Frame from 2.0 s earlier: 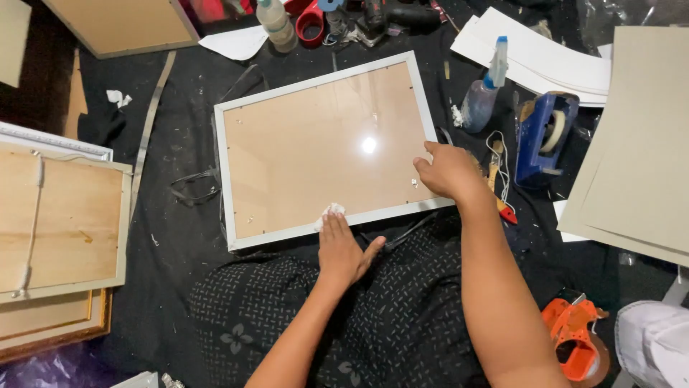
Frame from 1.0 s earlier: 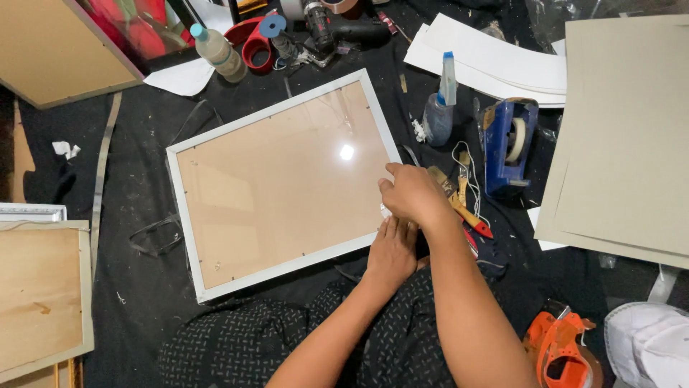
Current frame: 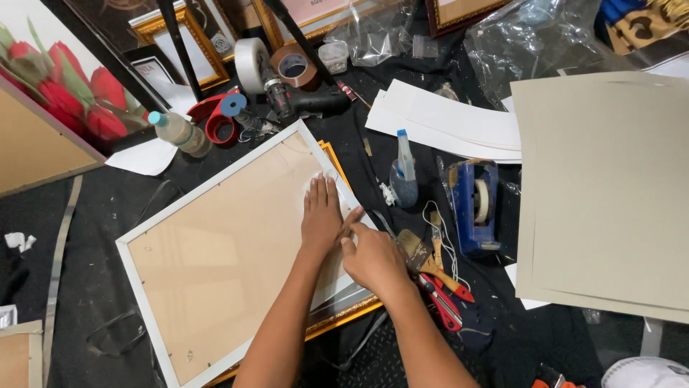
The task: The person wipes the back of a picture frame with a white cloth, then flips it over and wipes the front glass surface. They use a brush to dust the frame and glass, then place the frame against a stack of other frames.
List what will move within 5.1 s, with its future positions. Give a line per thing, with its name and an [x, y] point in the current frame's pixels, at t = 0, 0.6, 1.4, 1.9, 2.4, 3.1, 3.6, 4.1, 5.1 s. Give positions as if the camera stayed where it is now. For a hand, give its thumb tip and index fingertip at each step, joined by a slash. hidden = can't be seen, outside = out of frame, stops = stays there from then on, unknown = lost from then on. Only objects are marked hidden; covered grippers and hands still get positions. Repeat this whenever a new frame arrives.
white picture frame with glass: [250, 259] [246, 260] [254, 264] [258, 274] [262, 282] [253, 288] [263, 278] [272, 270] [279, 272]
small white cloth: [321, 179] [177, 322] [162, 323] [155, 324] [160, 323] [215, 306] [275, 246] [333, 187] [383, 261]
left hand: [363, 206]/[331, 180] [175, 324]/[176, 316] [156, 324]/[163, 319] [147, 327]/[155, 320] [153, 324]/[158, 318] [216, 320]/[210, 303] [343, 264]/[333, 247] [371, 217]/[338, 192] [411, 305]/[385, 260]
right hand: [345, 241]/[351, 230] [339, 238]/[358, 222] [340, 225]/[371, 201] [351, 233]/[370, 228] [358, 245]/[381, 233] [310, 261]/[319, 231] [298, 284]/[307, 254] [312, 262]/[326, 238] [308, 250]/[317, 231]

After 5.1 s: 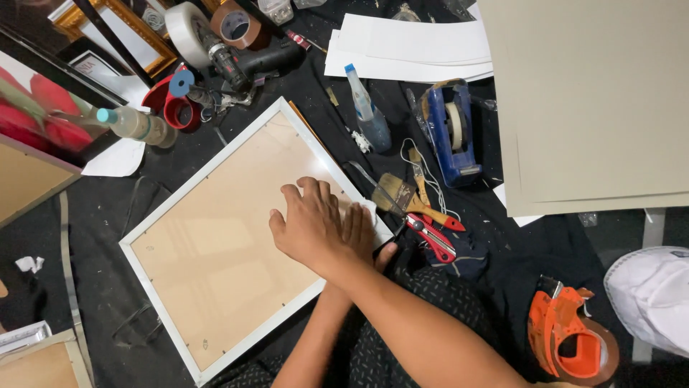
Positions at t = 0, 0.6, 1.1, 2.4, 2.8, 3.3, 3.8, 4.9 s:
white picture frame with glass: [252, 241] [250, 247] [250, 242] [248, 244] [248, 243] [237, 244] [238, 223] [255, 241]
small white cloth: [364, 210] [309, 281] [195, 358] [378, 219] [378, 218] [356, 185] [294, 111] [248, 140]
left hand: [399, 247]/[366, 210] [337, 313]/[311, 280] [235, 343]/[195, 357] [421, 262]/[375, 220] [423, 262]/[377, 218] [388, 216]/[352, 183] [316, 129]/[297, 113] [274, 159]/[256, 146]
right hand: [275, 214]/[284, 193] [296, 245]/[312, 219] [309, 252]/[321, 227] [301, 235]/[312, 214] [302, 236]/[315, 215] [284, 216]/[308, 184] [278, 194]/[318, 175] [318, 212]/[340, 178]

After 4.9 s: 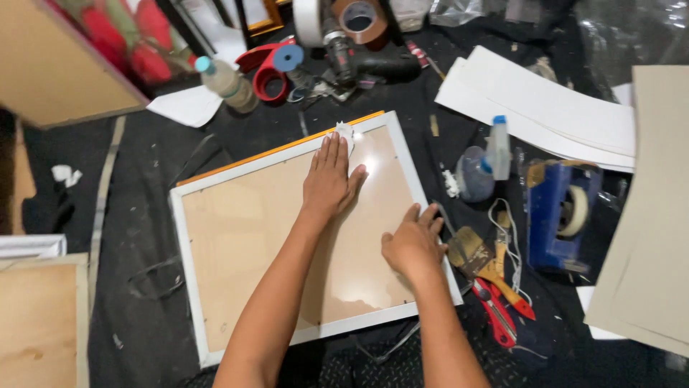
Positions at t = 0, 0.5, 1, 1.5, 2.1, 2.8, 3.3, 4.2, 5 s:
white picture frame with glass: [310, 239] [320, 238] [316, 238] [313, 249] [317, 251] [315, 259] [321, 249] [315, 257] [320, 260]
small white cloth: [342, 134] [197, 201] [221, 331] [430, 288] [244, 321] [280, 312] [309, 305] hidden hidden
left hand: [362, 164]/[344, 142] [223, 218]/[205, 207] [273, 337]/[231, 329] [429, 349]/[395, 306] [280, 334]/[243, 321] [457, 345]/[436, 304] [340, 335]/[309, 306] [438, 328]/[415, 283] [460, 304]/[427, 257]
right hand: [387, 236]/[419, 209] [373, 259]/[428, 213] [377, 256]/[429, 214] [362, 297]/[384, 264] [364, 261]/[410, 239] [372, 271]/[389, 268] [391, 271]/[403, 262] [376, 242]/[400, 245] [366, 229]/[392, 221]

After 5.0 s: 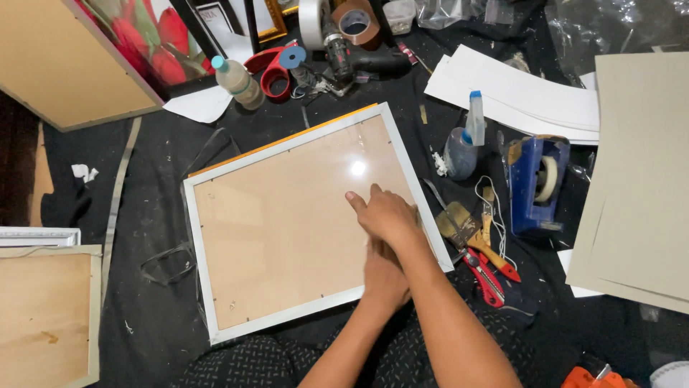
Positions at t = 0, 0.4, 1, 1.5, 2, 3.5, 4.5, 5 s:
white picture frame with glass: [312, 224] [314, 217] [315, 215] [316, 202] [317, 209] [323, 214] [314, 218] [313, 217]
small white cloth: hidden [306, 219] [347, 188] [387, 108] [421, 193] [202, 226] [332, 131] [363, 111]
left hand: [438, 256]/[409, 220] [338, 246]/[310, 227] [376, 224]/[352, 197] [414, 133]/[391, 116] [443, 235]/[421, 202] [239, 234]/[211, 230] [363, 157]/[335, 139] [404, 137]/[379, 116]
right hand: [352, 191]/[376, 189] [353, 185]/[381, 189] [362, 172]/[387, 175] [360, 154]/[391, 154] [354, 147]/[388, 142] [366, 248]/[376, 201] [363, 250]/[370, 202] [363, 251]/[370, 223]

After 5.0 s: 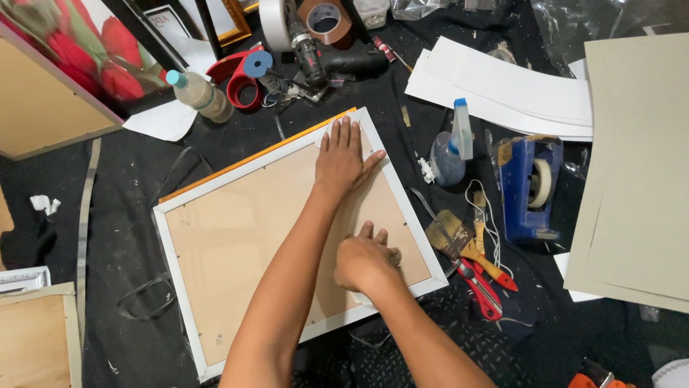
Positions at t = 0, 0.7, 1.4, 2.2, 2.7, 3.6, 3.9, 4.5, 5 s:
white picture frame with glass: [295, 244] [296, 245] [294, 247] [294, 245] [287, 255] [312, 224] [307, 229] [295, 239] [302, 235]
small white cloth: [338, 123] [359, 129] [363, 131] [354, 122] [305, 203] [221, 344] [334, 304] [372, 274] [240, 332]
left hand: [384, 148]/[356, 125] [394, 173]/[374, 136] [395, 164]/[376, 134] [399, 177]/[367, 126] [401, 201]/[387, 173] [276, 339]/[234, 334] [397, 343]/[357, 295] [203, 307]/[180, 300] [208, 302]/[209, 301]
right hand: [351, 276]/[357, 242] [354, 281]/[357, 247] [350, 283]/[354, 249] [359, 283]/[357, 250] [347, 241]/[364, 263] [374, 249]/[382, 221] [374, 230]/[382, 214] [342, 300]/[373, 268] [215, 375]/[247, 330]

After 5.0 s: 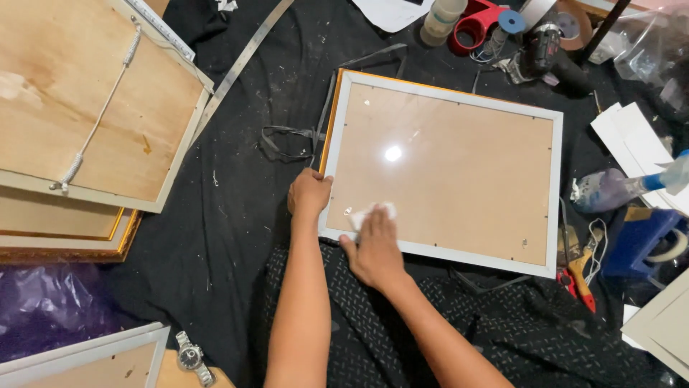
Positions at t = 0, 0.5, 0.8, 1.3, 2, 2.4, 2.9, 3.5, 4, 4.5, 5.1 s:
white picture frame with glass: [444, 175] [440, 176] [434, 175] [433, 178] [445, 180] [452, 174] [452, 182] [445, 186] [459, 181] [465, 189] [448, 187]
small white cloth: [372, 216] [526, 230] [496, 229] [533, 182] [464, 102] [351, 97] [438, 242] [469, 245] [525, 253] [530, 135] [476, 244]
left hand: [330, 178]/[321, 178] [332, 178]/[324, 180] [342, 175]/[321, 174] [385, 189]/[346, 156] [381, 194]/[334, 155] [347, 158]/[337, 149] [382, 179]/[355, 157] [470, 290]/[469, 253] [485, 256]/[519, 238] [536, 175]/[527, 146] [478, 279]/[484, 251]
right hand: [340, 235]/[367, 219] [486, 235]/[520, 224] [454, 243]/[484, 225] [498, 185]/[524, 178] [420, 102]/[456, 103] [336, 121]/[345, 100] [421, 272]/[427, 242] [486, 252]/[485, 228] [508, 227]/[505, 212] [542, 195]/[549, 198] [516, 218]/[510, 204]

